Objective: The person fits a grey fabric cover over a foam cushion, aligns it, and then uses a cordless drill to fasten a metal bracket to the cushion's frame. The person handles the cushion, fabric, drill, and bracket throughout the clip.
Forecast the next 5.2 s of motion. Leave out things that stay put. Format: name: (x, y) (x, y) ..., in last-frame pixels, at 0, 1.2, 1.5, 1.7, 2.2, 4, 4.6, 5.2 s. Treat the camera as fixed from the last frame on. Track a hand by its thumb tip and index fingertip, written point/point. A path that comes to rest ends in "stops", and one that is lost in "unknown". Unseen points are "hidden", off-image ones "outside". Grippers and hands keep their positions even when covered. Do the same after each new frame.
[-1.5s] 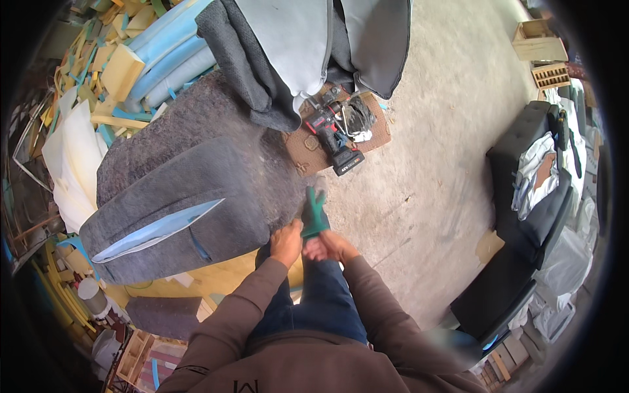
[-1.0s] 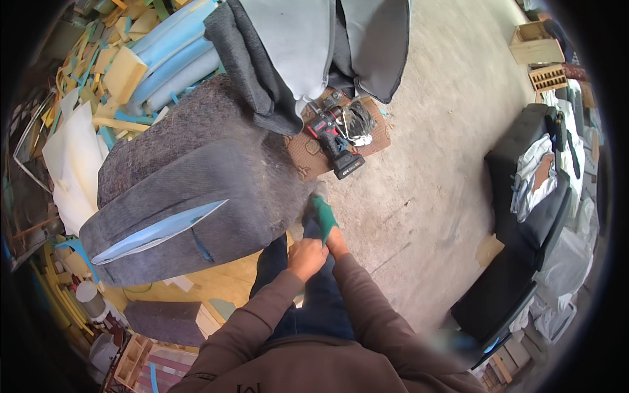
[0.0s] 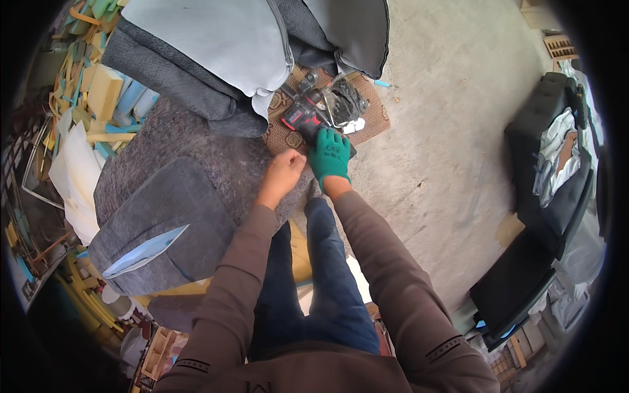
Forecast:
red and black cordless drill: (313, 130) (310, 141) (310, 141) (310, 141) (310, 141) (294, 130) (310, 144) (315, 142)
chrome hinge bracket with rod: hidden (264, 79) (259, 145) (260, 240) (124, 286) (112, 276) stops
chrome hinge bracket with rod: (344, 124) (346, 124) (344, 125) (347, 127) (331, 199) (156, 258) stops
left hand: (303, 157)/(299, 162) (274, 76)/(260, 73) (269, 150)/(260, 147) (259, 243)/(254, 226) (121, 290)/(115, 279) (330, 128)/(322, 125) (325, 111)/(320, 94) (332, 109)/(342, 92)
right hand: (313, 146)/(321, 135) (330, 139)/(347, 123) (344, 130)/(367, 114) (348, 134)/(374, 115) (346, 219)/(347, 197) (298, 152)/(300, 141) (302, 153)/(304, 142) (305, 155)/(305, 141)

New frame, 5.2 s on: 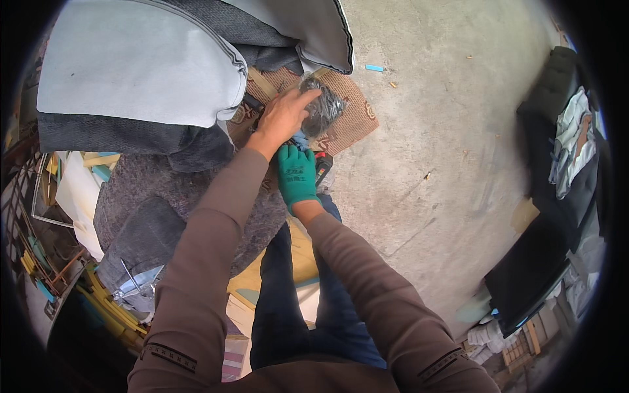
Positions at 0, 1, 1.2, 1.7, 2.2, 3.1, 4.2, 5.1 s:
red and black cordless drill: (295, 150) (301, 139) (306, 157) (203, 375) (183, 334) (128, 271) (128, 285) (128, 285)
chrome hinge bracket with rod: (145, 291) (145, 291) (145, 291) (145, 291) (157, 288) (138, 342) (183, 332) (188, 302)
clear plastic bag of black screws: (321, 108) (140, 301) (129, 293) stops
left hand: (307, 113)/(315, 92) (136, 314)/(136, 312) (125, 307)/(128, 305) (144, 299)/(143, 297) (157, 269)/(159, 268) (140, 325)/(142, 321) (157, 300)/(162, 295) (171, 271)/(168, 263)
right hand: (286, 165)/(284, 151) (304, 152)/(307, 141) (316, 175)/(320, 164) (215, 374)/(214, 336) (186, 345)/(182, 296) (131, 276)/(121, 255) (195, 329)/(200, 322) (204, 302)/(208, 294)

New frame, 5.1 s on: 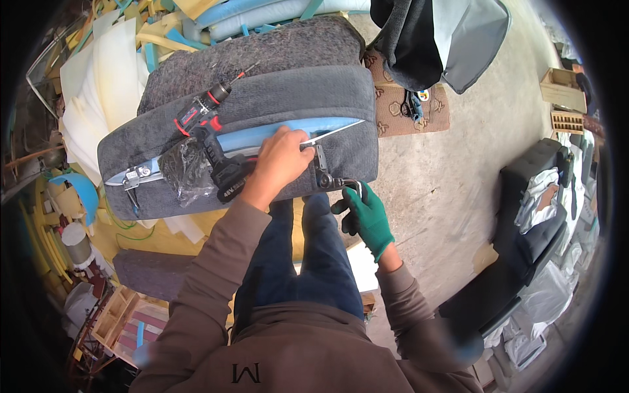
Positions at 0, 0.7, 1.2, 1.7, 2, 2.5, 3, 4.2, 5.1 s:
chrome hinge bracket with rod: (334, 182) (327, 176) (331, 177) (334, 173) (331, 173) (326, 178) (331, 176) (329, 170) (328, 169)
left hand: (309, 147)/(299, 141) (322, 142)/(315, 141) (321, 156)/(312, 146) (325, 158)/(317, 148) (321, 161)/(317, 149) (318, 160)/(312, 150) (320, 155)/(314, 146) (316, 165)/(317, 151) (317, 167)/(318, 147)
right hand: (347, 189)/(341, 186) (341, 179)/(334, 185) (338, 186)/(338, 183) (337, 188)/(339, 180) (334, 191)/(336, 183) (327, 197)/(334, 188) (333, 190)/(337, 183) (324, 194)/(333, 179) (327, 184)/(333, 179)

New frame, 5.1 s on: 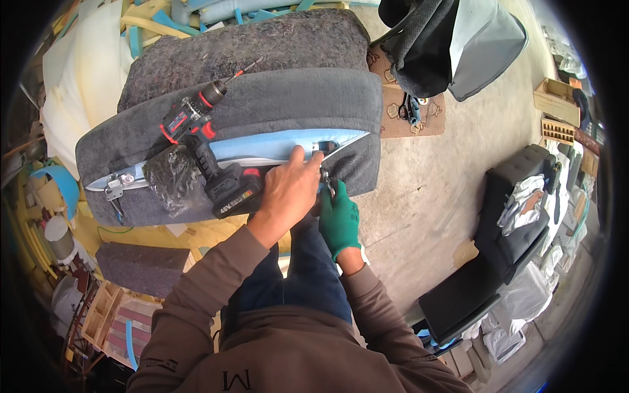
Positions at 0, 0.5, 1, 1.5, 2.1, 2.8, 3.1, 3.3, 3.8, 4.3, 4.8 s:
chrome hinge bracket with rod: (325, 177) (326, 177) (326, 179) (330, 191) (330, 195) (331, 194) (331, 193) (330, 194) (328, 189) (327, 189) (324, 179)
left hand: (316, 176)/(317, 155) (320, 174)/(320, 154) (320, 173)/(329, 152) (329, 176)/(331, 153) (329, 175)/(334, 155) (326, 173)/(334, 156) (325, 172)/(337, 153) (322, 171)/(338, 150) (318, 170)/(335, 151) (313, 184)/(326, 157) (313, 189)/(324, 178)
right hand: (324, 192)/(329, 185) (321, 184)/(326, 181) (319, 189)/(326, 179) (328, 213)/(340, 189) (338, 142)/(376, 117) (342, 137)/(369, 116) (344, 139)/(370, 113) (344, 140)/(372, 114) (339, 139)/(374, 110) (336, 137)/(371, 109) (335, 136)/(371, 108)

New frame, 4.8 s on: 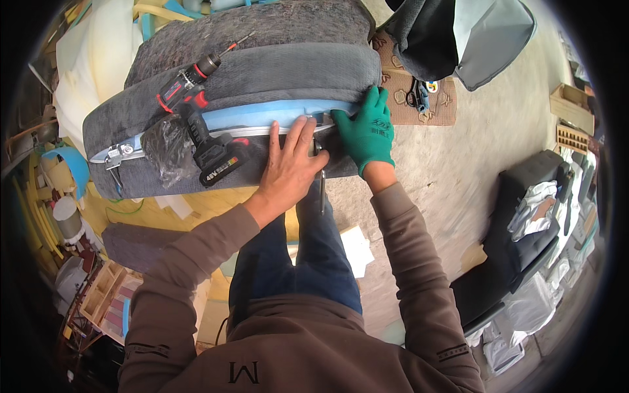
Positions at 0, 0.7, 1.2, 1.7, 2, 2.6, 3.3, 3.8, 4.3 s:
chrome hinge bracket with rod: (320, 157) (324, 161) (325, 160) (323, 159) (324, 160) (324, 169) (316, 148) (321, 153) (324, 144)
left hand: (308, 167)/(320, 156) (319, 166)/(322, 162) (318, 171)/(321, 165) (319, 169)/(320, 164) (321, 168)/(321, 162) (317, 169)/(320, 158) (321, 175)/(330, 165) (317, 161)/(323, 132) (325, 156)/(324, 144)
right hand: (334, 114)/(373, 87) (338, 110)/(358, 73) (337, 112)/(355, 74) (337, 113)/(357, 74) (336, 115)/(356, 73) (334, 118)/(350, 74) (340, 116)/(356, 72) (349, 137)/(346, 116) (361, 149)/(381, 126)

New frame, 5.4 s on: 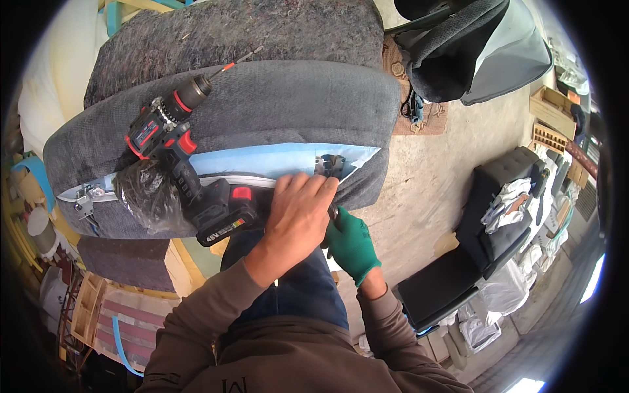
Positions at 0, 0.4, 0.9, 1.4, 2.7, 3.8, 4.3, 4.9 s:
chrome hinge bracket with rod: (332, 206) (331, 204) (326, 196) (314, 214) (314, 190) (334, 179) (337, 180) (331, 164)
foam cushion in grey zippered cover: (226, 157) (226, 157) (226, 157) (226, 157) (245, 145) (226, 153) stops
left hand: (321, 205)/(334, 179) (318, 199)/(339, 171) (322, 197)/(338, 178) (342, 191)/(329, 154) (341, 175)/(317, 166) (353, 194)/(347, 164) stops
right hand: (324, 221)/(324, 222) (321, 223)/(321, 221) (312, 227)/(318, 220) (299, 239)/(303, 227) (305, 200)/(309, 202) (317, 226)/(320, 221) (323, 224)/(326, 213) (319, 220)/(338, 188)

